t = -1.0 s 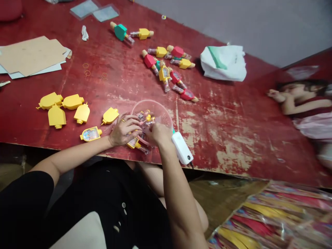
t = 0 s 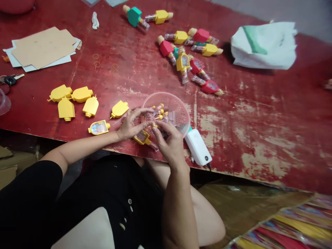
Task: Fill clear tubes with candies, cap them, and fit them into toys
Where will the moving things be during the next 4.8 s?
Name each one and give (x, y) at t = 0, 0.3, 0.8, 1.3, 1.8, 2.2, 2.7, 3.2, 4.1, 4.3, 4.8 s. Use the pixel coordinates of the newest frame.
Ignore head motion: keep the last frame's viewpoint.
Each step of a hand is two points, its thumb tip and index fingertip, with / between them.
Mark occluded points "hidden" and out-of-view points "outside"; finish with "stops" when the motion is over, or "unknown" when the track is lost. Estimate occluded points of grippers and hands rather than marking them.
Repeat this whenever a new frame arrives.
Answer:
clear candy tube with yellow cap: (150, 123) (148, 119) (145, 118) (148, 120) (156, 124) (158, 125) (158, 126) (158, 131) (133, 209) (134, 212) (136, 221)
left hand: (153, 124)/(153, 112) (151, 122)/(148, 109) (150, 119)/(146, 109) (153, 123)/(149, 114) (155, 130)/(155, 117) (156, 130)/(156, 121) (156, 133)/(158, 123) (156, 135)/(159, 125) (136, 215)/(133, 205) (137, 220)/(133, 208) (136, 225)/(138, 221)
right hand: (156, 127)/(155, 122) (167, 128)/(162, 123) (191, 133)/(192, 123) (184, 128)/(183, 120) (162, 127)/(161, 120) (164, 128)/(166, 122) (168, 129)/(169, 125) (170, 131)/(167, 134) (140, 209)/(137, 211) (140, 214)/(138, 216) (140, 222)/(138, 227)

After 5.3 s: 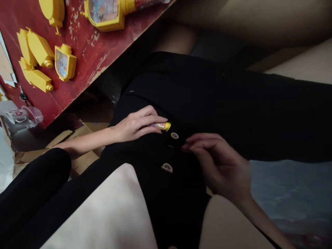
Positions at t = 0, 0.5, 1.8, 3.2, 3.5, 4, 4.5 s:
clear candy tube with yellow cap: (162, 126) (161, 127) (176, 103) (239, 67) (244, 69) (235, 77) (259, 66)
left hand: (161, 132)/(166, 119) (166, 136)/(166, 121) (174, 96)/(173, 79) (231, 55)/(237, 14) (239, 64)/(251, 5) (234, 55)/(243, 18) (256, 58)/(270, 3)
right hand: (192, 145)/(190, 150) (172, 130)/(168, 127) (174, 108)/(167, 101) (242, 83)/(226, 59) (239, 81)/(225, 59) (237, 88)/(220, 62) (252, 87)/(229, 59)

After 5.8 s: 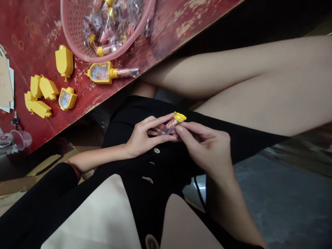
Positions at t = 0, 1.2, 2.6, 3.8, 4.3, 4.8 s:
clear candy tube with yellow cap: (173, 123) (158, 136) (154, 130) (153, 134) stops
left hand: (177, 141)/(175, 115) (155, 141)/(163, 140) (158, 136)/(158, 131) (155, 138)/(156, 133) (152, 139)/(154, 135) (153, 139)/(154, 135)
right hand: (176, 128)/(171, 126) (164, 138)/(158, 125) (157, 130)/(155, 120) (158, 137)/(153, 124) stops

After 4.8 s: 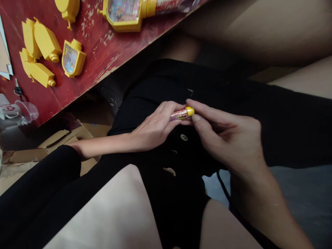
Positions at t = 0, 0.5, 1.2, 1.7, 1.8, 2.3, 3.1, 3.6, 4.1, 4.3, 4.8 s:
clear candy tube with yellow cap: (182, 114) (184, 119) (182, 123) (167, 140) (167, 141) (167, 140) (174, 125) (173, 130) (175, 130) (174, 131) (173, 134)
left hand: (186, 120)/(186, 114) (188, 124)/(188, 119) (183, 127)/(188, 122) (168, 150)/(178, 133) (167, 154)/(178, 133) (168, 148)/(175, 130) (182, 119)/(182, 116) (184, 126)/(184, 121) (185, 135)/(185, 123) (182, 133)/(185, 125) (179, 135)/(183, 128)
right hand: (191, 119)/(188, 101) (190, 121)/(188, 107) (186, 126)/(187, 112) (174, 141)/(174, 129) (174, 144)/(175, 130) (173, 140)/(178, 129) (178, 125)/(183, 121) (178, 129)/(182, 125) (181, 129)/(185, 128) (180, 130)/(185, 130) (180, 133)/(184, 134)

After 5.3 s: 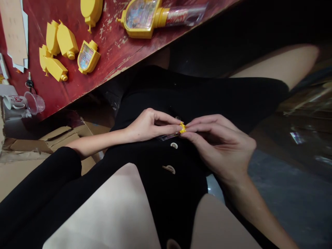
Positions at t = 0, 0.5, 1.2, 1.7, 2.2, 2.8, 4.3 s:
clear candy tube with yellow cap: (175, 132) (176, 133) (173, 136) (174, 133) (194, 114) (202, 114) (201, 119)
left hand: (188, 132)/(188, 127) (186, 133)/(188, 127) (179, 132)/(183, 128) (178, 132)/(182, 126) (184, 119)/(189, 115) (189, 113)/(193, 106) (209, 122)/(204, 119)
right hand: (183, 131)/(184, 132) (186, 130)/(186, 133) (182, 133)/(182, 135) (183, 130)/(184, 132) (204, 118)/(211, 104) (209, 115)/(201, 109) (198, 123)/(197, 111)

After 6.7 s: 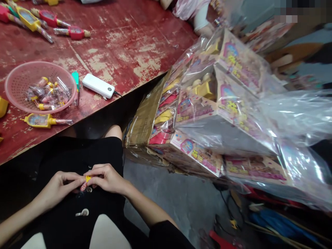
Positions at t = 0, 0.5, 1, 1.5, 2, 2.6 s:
clear candy tube with yellow cap: (85, 185) (85, 185) (85, 186) (89, 178) (90, 176) (97, 154)
left hand: (85, 181)/(89, 184) (86, 180)/(89, 183) (86, 181)/(89, 184) (89, 175)/(91, 176) (89, 172)/(92, 172) (95, 158)/(96, 154)
right hand: (85, 184)/(81, 179) (85, 184)/(81, 179) (86, 185)/(82, 180) (89, 177)/(85, 172) (90, 174)/(86, 169) (96, 155)/(91, 148)

